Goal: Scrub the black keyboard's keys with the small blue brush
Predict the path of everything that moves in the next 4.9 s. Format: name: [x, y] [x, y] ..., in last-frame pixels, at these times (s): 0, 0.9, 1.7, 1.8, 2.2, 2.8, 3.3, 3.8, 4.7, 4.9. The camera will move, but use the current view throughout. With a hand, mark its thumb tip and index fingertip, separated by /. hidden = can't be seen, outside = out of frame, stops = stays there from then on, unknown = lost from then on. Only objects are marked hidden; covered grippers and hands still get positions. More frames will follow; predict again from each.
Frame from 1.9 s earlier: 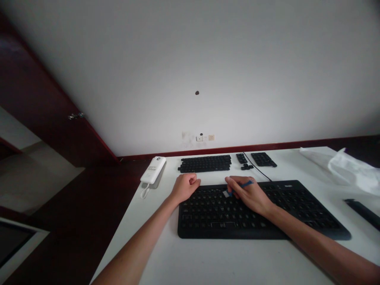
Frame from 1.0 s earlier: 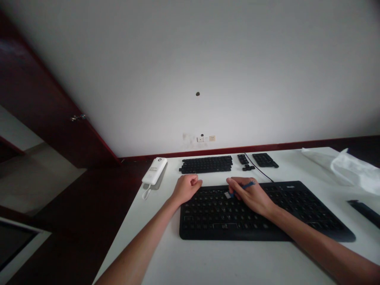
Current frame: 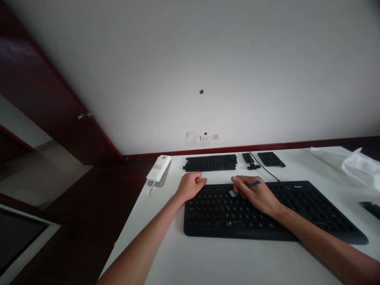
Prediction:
small blue brush: [244, 188] [241, 178] [239, 180] stops
right hand: [232, 178]/[238, 194] [236, 173]/[235, 184] [231, 178]/[232, 188] stops

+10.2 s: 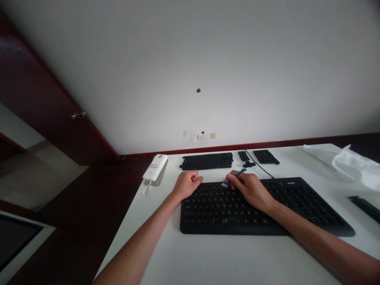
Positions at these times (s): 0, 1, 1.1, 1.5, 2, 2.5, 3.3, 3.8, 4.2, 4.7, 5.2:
right hand: [228, 175]/[230, 187] [228, 174]/[230, 186] [228, 174]/[230, 186] [228, 175]/[229, 186] [228, 175]/[229, 185] [228, 175]/[230, 186] [230, 172]/[226, 180] [230, 172]/[227, 182] [229, 173]/[227, 183] [229, 173]/[228, 184] [228, 174]/[230, 185]

